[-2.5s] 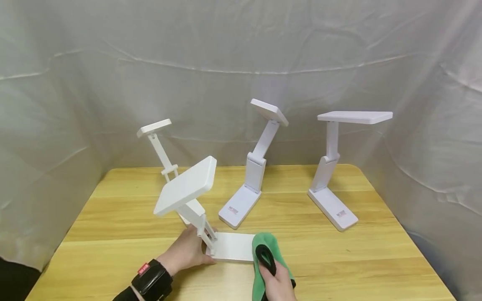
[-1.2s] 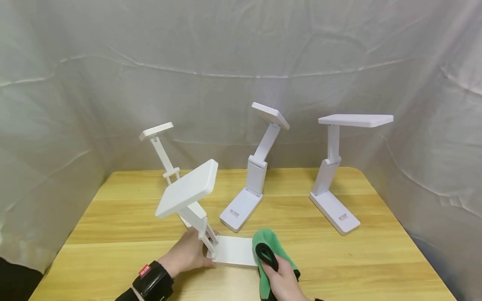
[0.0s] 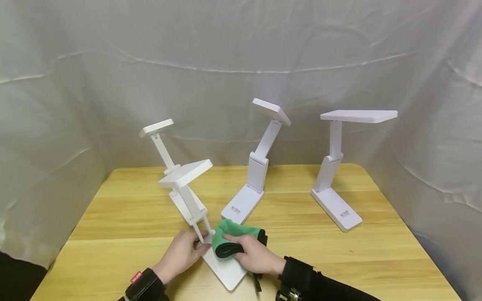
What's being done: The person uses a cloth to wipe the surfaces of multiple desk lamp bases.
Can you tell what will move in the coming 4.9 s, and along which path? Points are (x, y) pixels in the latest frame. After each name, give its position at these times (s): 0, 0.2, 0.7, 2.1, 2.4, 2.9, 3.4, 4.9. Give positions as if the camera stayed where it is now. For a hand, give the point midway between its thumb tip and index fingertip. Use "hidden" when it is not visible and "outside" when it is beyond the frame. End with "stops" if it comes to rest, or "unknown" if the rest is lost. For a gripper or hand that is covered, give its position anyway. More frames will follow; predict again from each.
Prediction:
white folding desk lamp: (192, 208) (192, 208) (192, 208) (192, 208) (192, 211) (195, 219) hidden (194, 221)
green cloth with black edging: (237, 238) (242, 243) (234, 237) (247, 261) (252, 261) (252, 259) (240, 257) (249, 252)
left hand: (212, 240) (211, 240) (211, 240) (214, 246) (215, 248) (219, 252) unknown
right hand: (230, 245) (234, 251) (226, 243) (243, 278) (241, 274) (238, 266) (229, 255) (243, 261)

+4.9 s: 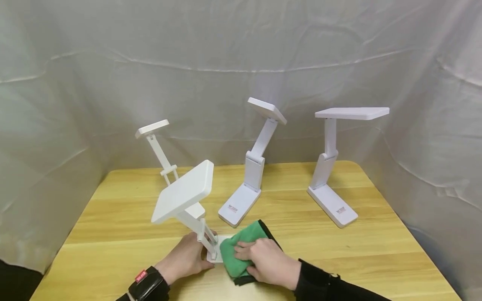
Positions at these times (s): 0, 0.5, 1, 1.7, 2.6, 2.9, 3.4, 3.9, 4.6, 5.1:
green cloth with black edging: (247, 250) (253, 249) (258, 249) (260, 251) (262, 249) (259, 245) (258, 245) (260, 249) (263, 254) (263, 250)
right hand: (241, 260) (250, 259) (252, 242) (259, 249) (259, 248) (257, 246) (257, 248) (259, 252) (257, 259) (262, 256)

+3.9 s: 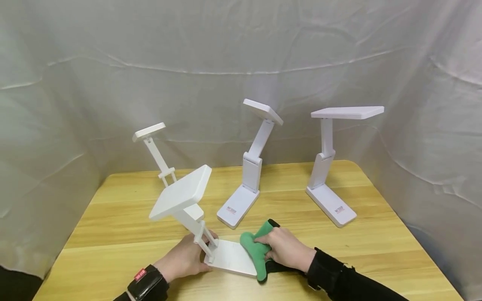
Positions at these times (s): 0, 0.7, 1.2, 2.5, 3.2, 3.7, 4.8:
white folding desk lamp: (190, 223) (192, 226) (192, 226) (186, 213) (187, 213) (162, 213) (110, 166)
green cloth with black edging: (259, 249) (262, 254) (262, 250) (263, 251) (270, 234) (267, 236) (265, 239)
left hand: (215, 255) (217, 254) (217, 253) (197, 254) (242, 282) (215, 281) (133, 237)
right hand: (258, 253) (256, 260) (261, 256) (258, 252) (269, 227) (267, 229) (264, 232)

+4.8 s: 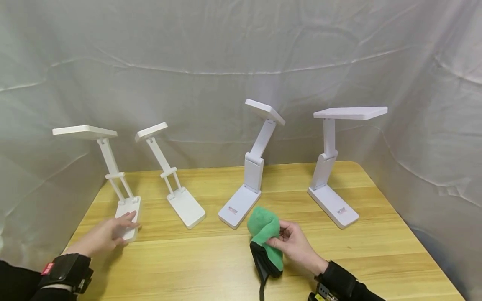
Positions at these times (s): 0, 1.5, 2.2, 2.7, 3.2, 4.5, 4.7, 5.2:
white folding desk lamp: (167, 168) (167, 168) (176, 201) (211, 221) stops
green cloth with black edging: (266, 240) (265, 240) (270, 235) (254, 248) (251, 261) (249, 260) (257, 257) (259, 259)
left hand: (135, 236) (179, 177) (191, 210) (223, 229) (225, 226) (224, 248) stops
right hand: (265, 233) (267, 232) (272, 230) (250, 243) (249, 269) (245, 267) (251, 263) (252, 265)

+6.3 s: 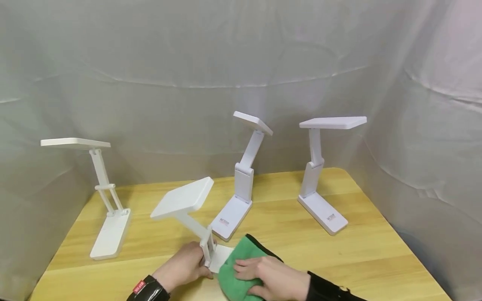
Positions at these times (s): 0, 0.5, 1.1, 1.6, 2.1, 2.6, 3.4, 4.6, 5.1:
white folding desk lamp: (202, 231) (202, 231) (202, 230) (202, 231) (202, 231) (201, 231) (202, 231) (199, 228) (190, 225)
green cloth with black edging: (246, 269) (241, 270) (239, 269) (236, 267) (238, 261) (247, 267) (236, 262) (248, 270) (230, 269)
left hand: (214, 264) (214, 264) (214, 264) (213, 265) (213, 266) (211, 268) (213, 265) (212, 258) (202, 251)
right hand: (237, 280) (234, 280) (231, 278) (228, 275) (232, 266) (238, 268) (230, 267) (241, 260) (222, 260)

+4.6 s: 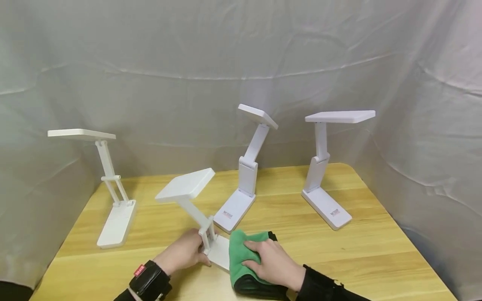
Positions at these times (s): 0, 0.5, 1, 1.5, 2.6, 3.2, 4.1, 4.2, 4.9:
white folding desk lamp: (203, 221) (194, 218) stops
green cloth with black edging: (251, 263) (233, 262) (243, 268) (240, 266) (235, 263) (236, 265) (234, 263) (227, 256) (227, 257)
left hand: (215, 250) (206, 243) stops
right hand: (244, 252) (225, 253) (232, 257) (227, 253) (226, 252) (226, 253) (225, 253) (221, 247) (221, 246)

